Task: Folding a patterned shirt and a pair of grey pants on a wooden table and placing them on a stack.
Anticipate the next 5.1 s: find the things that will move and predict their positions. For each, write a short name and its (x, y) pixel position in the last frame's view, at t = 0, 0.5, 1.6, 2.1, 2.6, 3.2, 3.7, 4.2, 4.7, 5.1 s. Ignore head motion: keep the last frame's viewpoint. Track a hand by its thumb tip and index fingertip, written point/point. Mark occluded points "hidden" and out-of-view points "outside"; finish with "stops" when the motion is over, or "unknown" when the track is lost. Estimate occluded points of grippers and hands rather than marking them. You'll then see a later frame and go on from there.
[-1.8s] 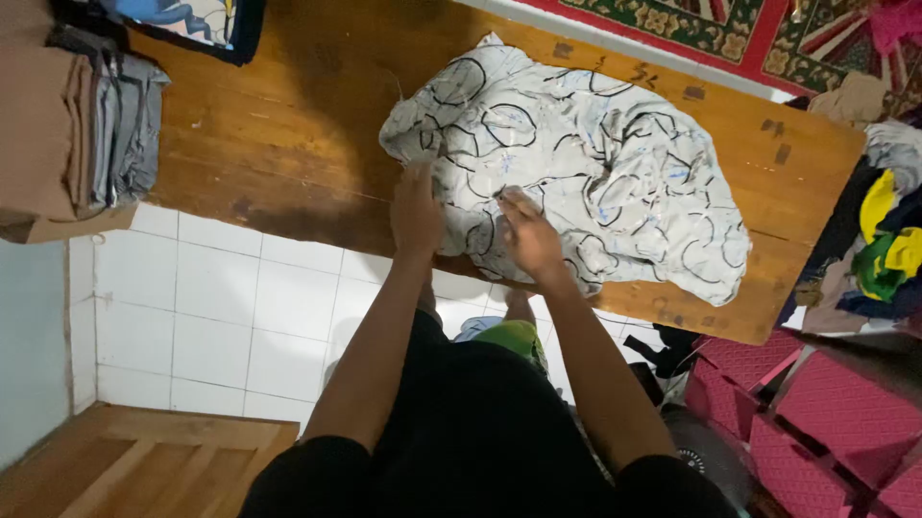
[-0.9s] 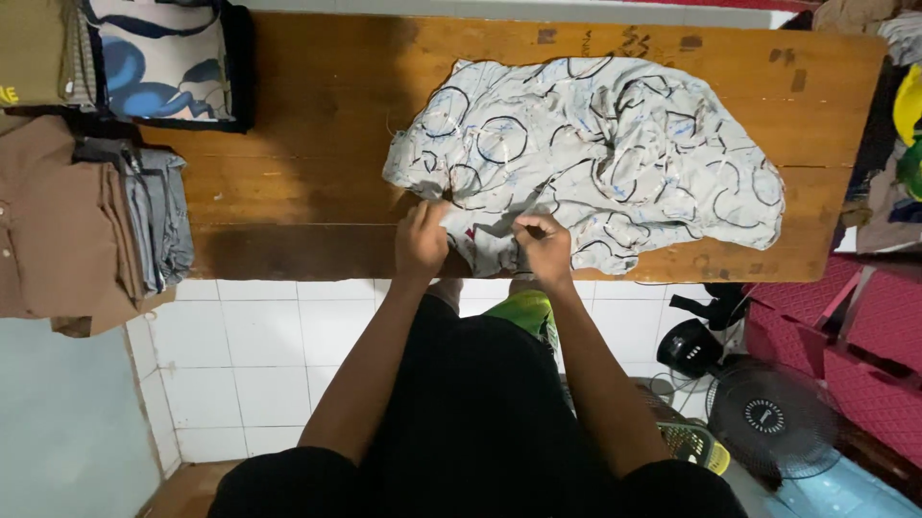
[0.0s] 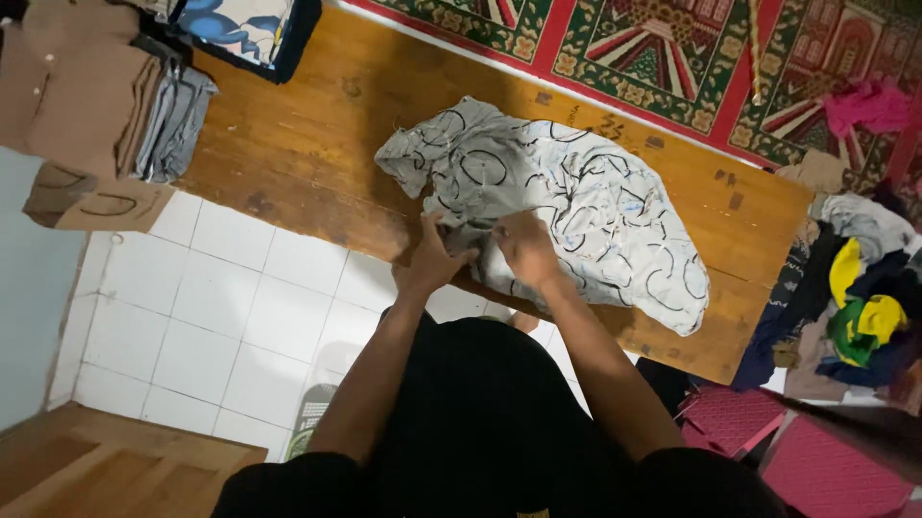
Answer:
white shirt with black circle pattern: (555, 209) (552, 206) (533, 206) (415, 195) (466, 165) (499, 57) (505, 48) (476, 193) (509, 183) (507, 181)
left hand: (474, 253)/(439, 210) (472, 249)/(439, 219) (448, 263)/(447, 271) (351, 149)/(348, 158) (338, 55)/(310, 11) (284, 1)/(221, 3) (444, 263)/(413, 220) (561, 338)/(553, 310) (424, 224)/(407, 201) (392, 233)/(374, 199)
right hand: (500, 238)/(498, 228) (495, 238)/(491, 231) (455, 190)/(447, 180) (500, 78)/(500, 69) (611, 134)/(607, 101) outside outside (655, 179)/(639, 161) (580, 276)/(608, 256) (643, 295)/(640, 295)

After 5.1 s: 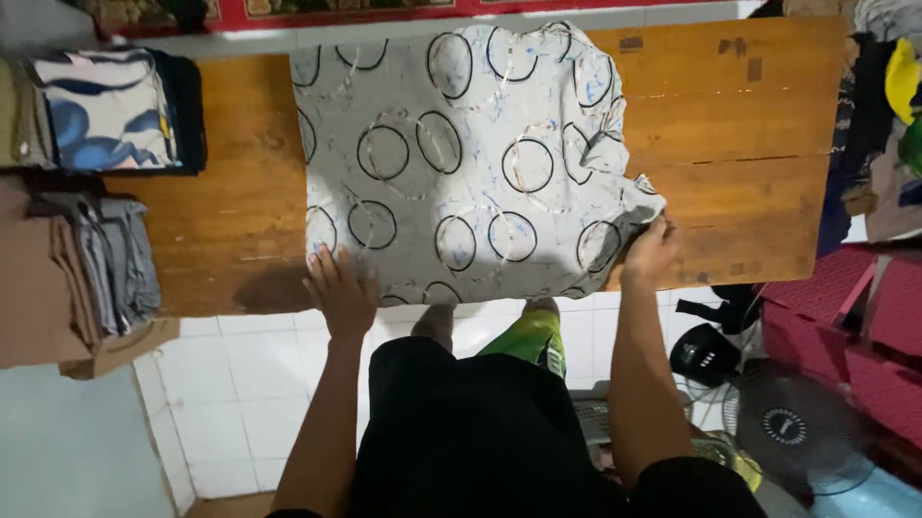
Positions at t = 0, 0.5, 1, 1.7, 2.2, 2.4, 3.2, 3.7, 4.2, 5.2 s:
white shirt with black circle pattern: (464, 165) (455, 165) (472, 251) (430, 183) (467, 147) (461, 145) (473, 140) (474, 142) (473, 152) (473, 159)
left hand: (373, 273)/(341, 250) (347, 267)/(330, 275) (309, 330)/(308, 308) (222, 83)/(220, 61) (394, 266)/(375, 239) (383, 262)/(365, 233) (341, 251)/(338, 256) (335, 253)/(323, 256) (331, 253)/(317, 251) (325, 251)/(319, 248)
right hand: (660, 217)/(657, 216) (577, 258)/(581, 255) (699, 323)/(686, 307) (739, 45)/(729, 44) (509, 262)/(530, 251) (517, 247)/(527, 240) (545, 160)/(538, 160) (584, 228)/(581, 233) (606, 201)/(602, 215) (613, 208)/(612, 205)

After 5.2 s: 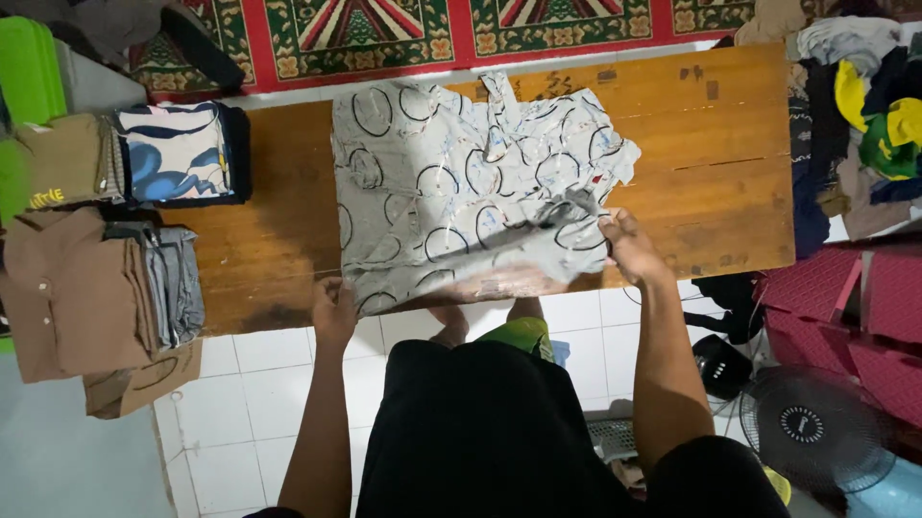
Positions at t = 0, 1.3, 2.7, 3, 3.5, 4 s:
white shirt with black circle pattern: (473, 194) (468, 180) (466, 184) (461, 187) (466, 185) (456, 183)
left hand: (348, 283)/(342, 281) (404, 270)/(392, 245) (337, 222)/(326, 201) (352, 183)/(344, 181) (337, 210)/(333, 210) (372, 193)/(355, 181)
right hand: (599, 226)/(599, 224) (573, 208)/(577, 190) (553, 224)/(577, 185) (555, 228)/(577, 188) (552, 227)/(585, 191) (547, 192)/(561, 168)

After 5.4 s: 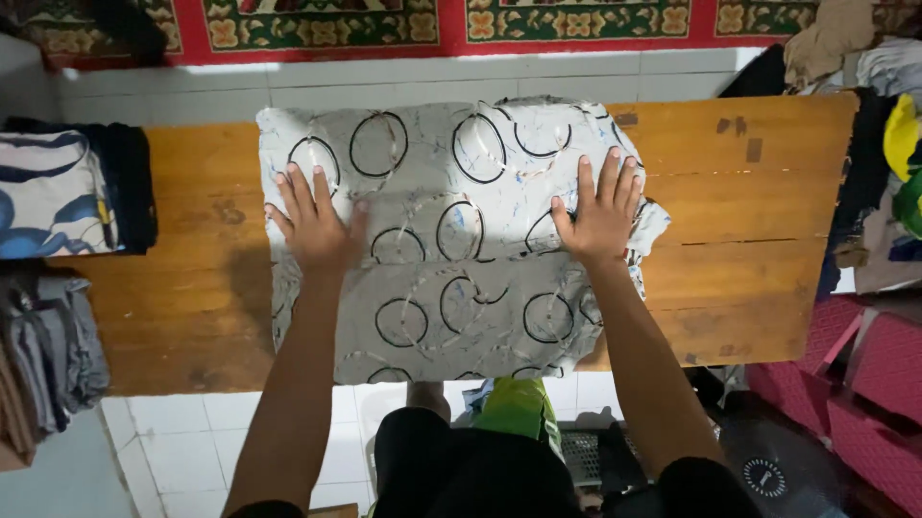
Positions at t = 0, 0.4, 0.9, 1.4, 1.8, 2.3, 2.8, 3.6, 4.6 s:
left hand: (363, 203)/(314, 171) (370, 209)/(320, 168) (369, 205)/(317, 168) (394, 240)/(359, 197) (422, 273)/(392, 241) (419, 276)/(388, 244) (420, 277)/(389, 244) (421, 279)/(388, 245) (348, 323)/(311, 295)
right hand: (555, 198)/(586, 158) (517, 199)/(517, 162) (606, 202)/(625, 166) (610, 276)/(626, 252) (632, 277)/(639, 260) (626, 289)/(654, 243) (658, 263)/(665, 252) (644, 237)/(668, 223) (568, 302)/(582, 267)

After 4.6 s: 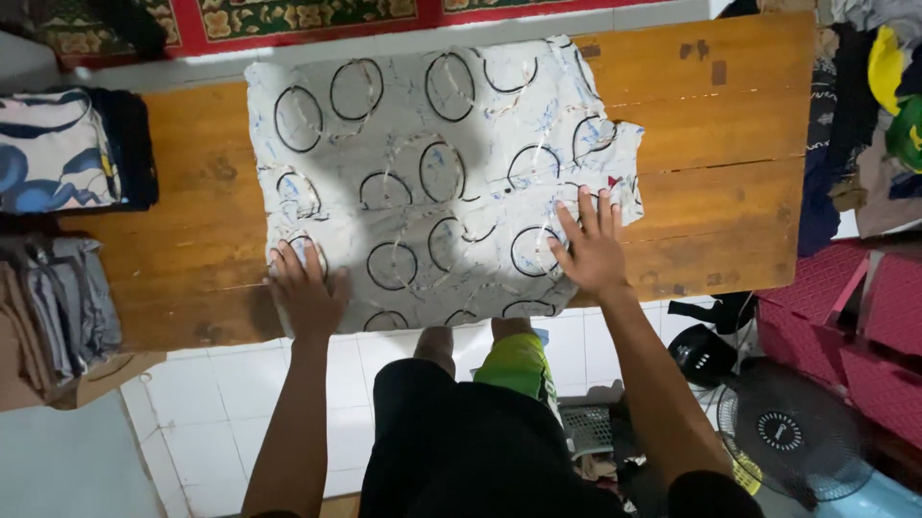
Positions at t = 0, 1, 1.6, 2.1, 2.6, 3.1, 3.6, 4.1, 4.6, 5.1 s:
white shirt with black circle pattern: (439, 190) (451, 185) (440, 200) (440, 168) (446, 155) (437, 157) (431, 148) (431, 155) (440, 173) (448, 205)
left hand: (343, 272)/(307, 243) (324, 323)/(325, 326) (287, 333)/(286, 318) (263, 258)/(266, 251) (264, 200)/(265, 197) (270, 173)/(254, 166) (379, 239)/(364, 208) (289, 239)/(265, 238) (291, 264)/(283, 272) (321, 295)/(298, 292)
right hand: (552, 240)/(562, 203) (528, 327)/(531, 311) (548, 348)/(553, 334) (602, 249)/(599, 241) (605, 159)/(596, 157) (606, 113)/(599, 106) (521, 234)/(532, 201) (581, 219)/(625, 210) (596, 243)/(613, 233) (576, 246)/(602, 212)

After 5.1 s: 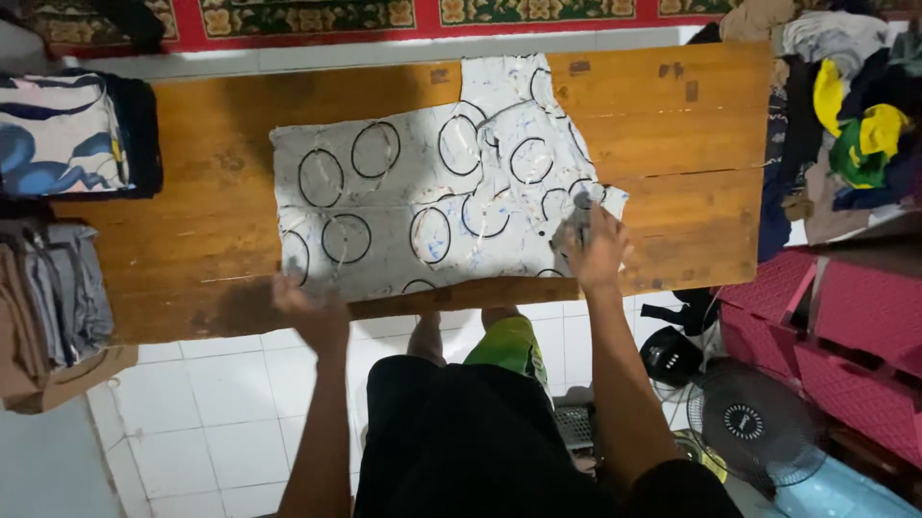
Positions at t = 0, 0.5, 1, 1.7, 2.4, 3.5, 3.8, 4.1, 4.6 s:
left hand: (328, 278)/(304, 275) (511, 237)/(512, 231) (504, 234)/(494, 230) (491, 227)/(478, 226) (510, 128)/(510, 132) (321, 277)/(278, 269) (320, 279)/(304, 285) (332, 270)/(301, 266) (389, 273)/(339, 241)
right hand: (570, 233)/(594, 201) (545, 233)/(551, 234) (572, 257)/(576, 239) (568, 282)/(580, 242) (593, 245)/(595, 241) (587, 252)/(598, 235) (600, 247)/(607, 236) (563, 258)/(571, 232) (544, 268)/(556, 239)

